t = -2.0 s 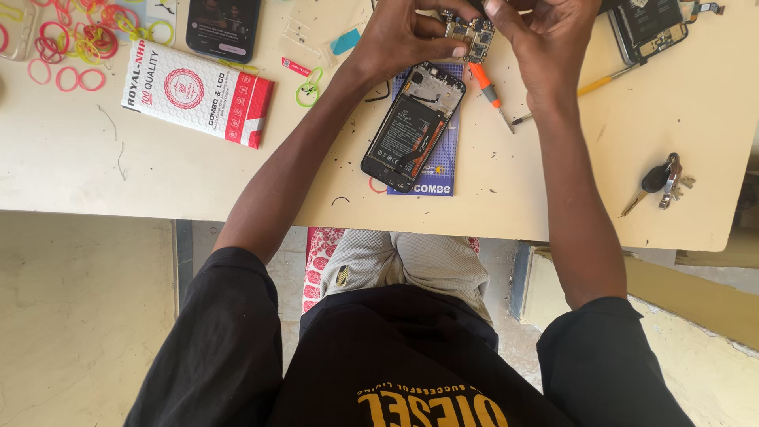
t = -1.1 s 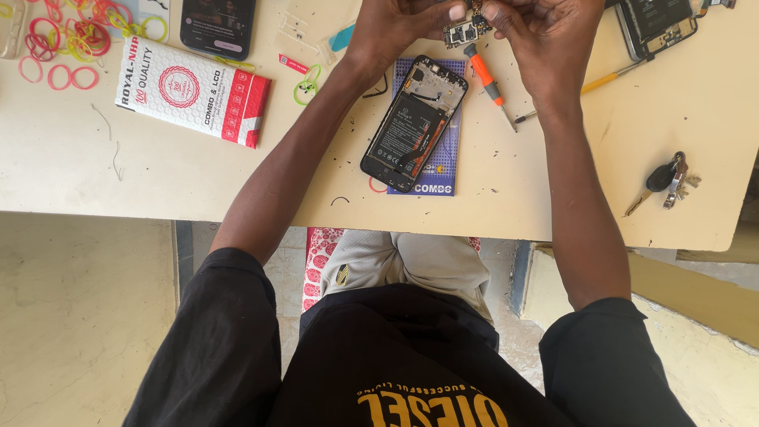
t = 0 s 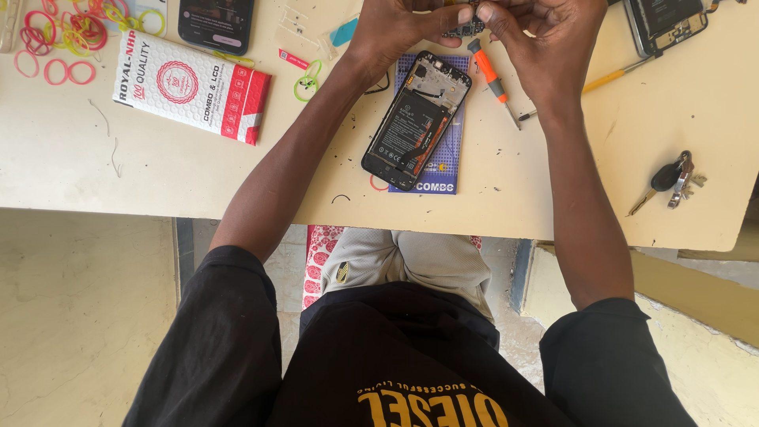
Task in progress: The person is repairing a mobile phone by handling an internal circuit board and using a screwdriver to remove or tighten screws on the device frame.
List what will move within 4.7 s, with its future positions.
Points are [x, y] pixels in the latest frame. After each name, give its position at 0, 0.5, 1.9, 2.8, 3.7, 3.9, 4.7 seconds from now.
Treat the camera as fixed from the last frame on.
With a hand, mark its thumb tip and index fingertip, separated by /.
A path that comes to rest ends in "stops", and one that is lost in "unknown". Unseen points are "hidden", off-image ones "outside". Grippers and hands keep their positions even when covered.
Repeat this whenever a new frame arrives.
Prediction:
small phone circuit board: [467, 23] [469, 24] hidden hidden [435, 13] [437, 13] [464, 10]
black phone housing: hidden hidden [477, 10] [467, 9] [479, 6] [478, 6] [469, 24]
left hand: [463, 19]/[461, 8] [466, 20]/[463, 10] outside unknown
right hand: [487, 8]/[492, 1] [485, 11]/[490, 3] outside [485, 9]/outside outside outside outside

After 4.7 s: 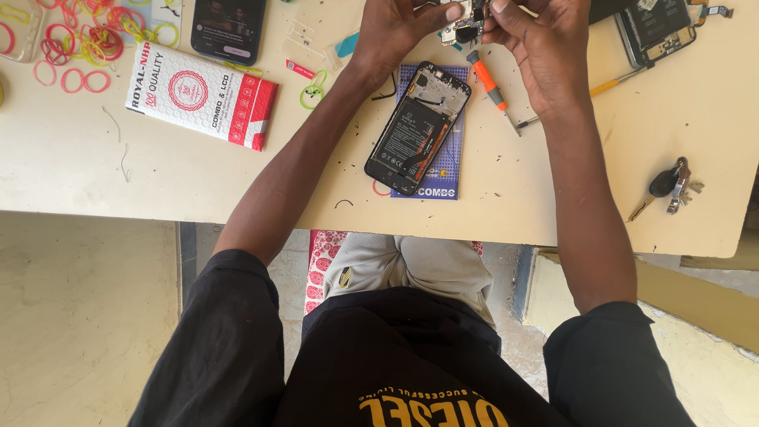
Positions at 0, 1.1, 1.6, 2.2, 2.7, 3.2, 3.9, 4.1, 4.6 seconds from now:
left hand: [456, 16]/[450, 1] [451, 2]/outside [453, 2]/outside [458, 12]/[461, 5] [462, 18]/[463, 8] [459, 16]/[463, 8] [455, 18]/[457, 12] [457, 21]/[457, 18] [457, 26]/[454, 21]
right hand: [497, 0]/outside [490, 5]/outside [491, 11]/outside [484, 12]/[494, 3] [479, 15]/[491, 8] [486, 15]/outside unknown

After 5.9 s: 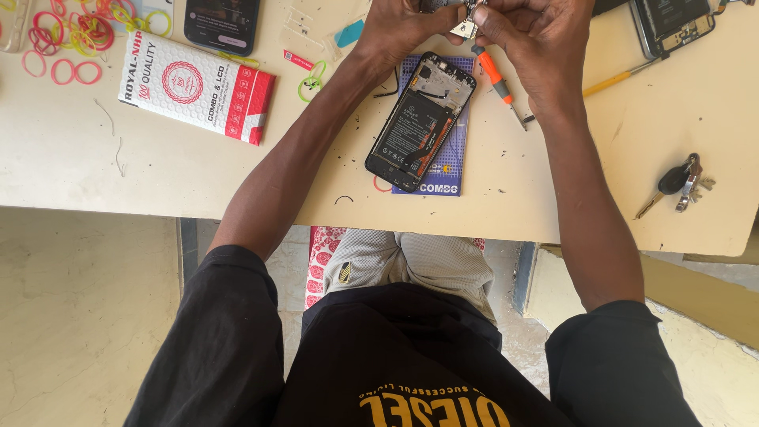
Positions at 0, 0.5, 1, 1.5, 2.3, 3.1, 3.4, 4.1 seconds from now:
small phone circuit board: [467, 19] [470, 14] [474, 12] [471, 13] [476, 13] outside outside [487, 1]
left hand: [464, 13]/[462, 8] [466, 9]/outside [458, 10]/outside [461, 14]/[461, 3] [463, 12]/outside outside stops
right hand: [482, 9]/[495, 1] [489, 6]/outside outside outside [508, 0]/outside [490, 0]/outside outside outside

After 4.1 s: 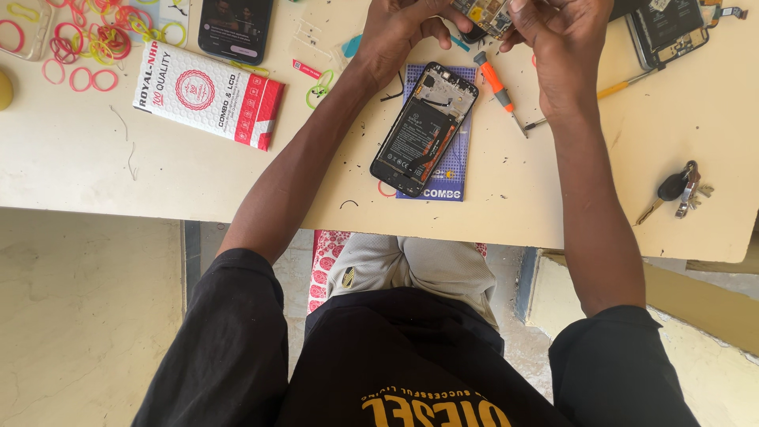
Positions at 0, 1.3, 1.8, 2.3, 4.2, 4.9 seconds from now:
small phone circuit board: [489, 13] [518, 82] stops
black phone housing: [472, 30] [472, 30] [466, 22] [462, 16] [476, 26] [469, 15]
left hand: outside/[456, 0] outside outside/[415, 2] outside/[419, 3] outside/[418, 7] outside/[408, 6]
right hand: outside [522, 28]/[520, 17] unknown

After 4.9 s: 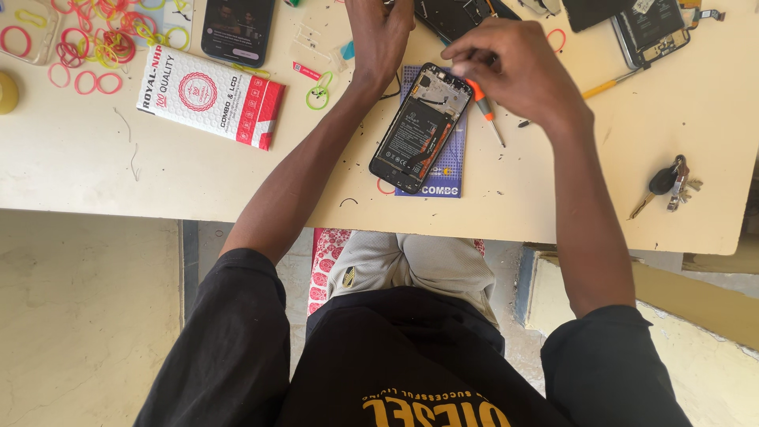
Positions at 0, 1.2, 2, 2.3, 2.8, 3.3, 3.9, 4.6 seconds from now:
phone display frame with battery: [421, 129] [445, 127] [449, 111] [451, 112] [456, 112] [464, 107] stops
left hand: outside/[404, 9] [431, 103]/[456, 71] [420, 94]/[409, 72] [418, 103]/[425, 82] [422, 104]/[427, 85] [433, 92]/[436, 73] [462, 62]/[467, 56] [466, 57]/[468, 52]
right hand: [459, 73]/[452, 56] [446, 59]/[446, 51] [530, 5]/outside [499, 36]/[493, 26] [490, 28]/[488, 33] [504, 18]/[507, 28] [490, 31]/[497, 28] [475, 50]/[482, 46]

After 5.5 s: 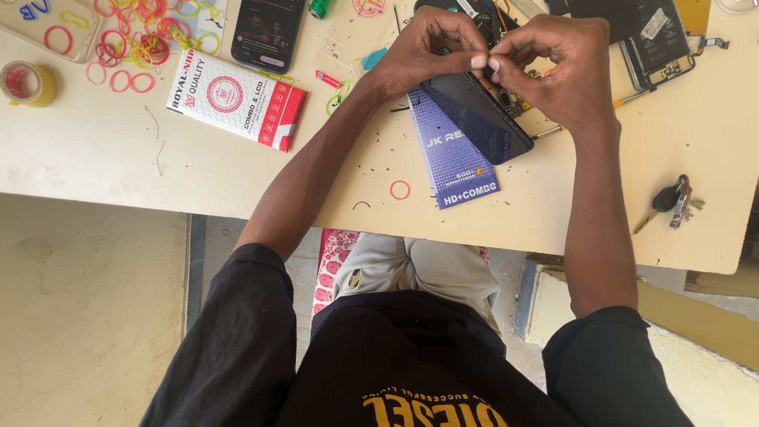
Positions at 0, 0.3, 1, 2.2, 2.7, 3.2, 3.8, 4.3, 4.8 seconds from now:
phone display frame with battery: [478, 115] [482, 107] [490, 109] [493, 108] [475, 115] stops
blue combo screen box: [453, 142] [453, 142] [453, 142] [453, 142] [443, 143] [436, 145] stops
left hand: [481, 66]/[480, 61] [471, 100]/[492, 38] [472, 104]/[475, 65] [473, 106]/[475, 73] [467, 100]/[477, 70] [469, 87]/[471, 64] [468, 86]/[472, 64] [467, 87]/[473, 59] [462, 91]/[472, 57]
right hand: [498, 60]/[501, 57] [501, 59]/[507, 58] [485, 79]/[491, 73] [497, 89]/[505, 82] [492, 94]/[491, 91] [492, 85]/[480, 95] [489, 87]/[474, 98] [498, 90]/[477, 97] [496, 89]/[487, 91]

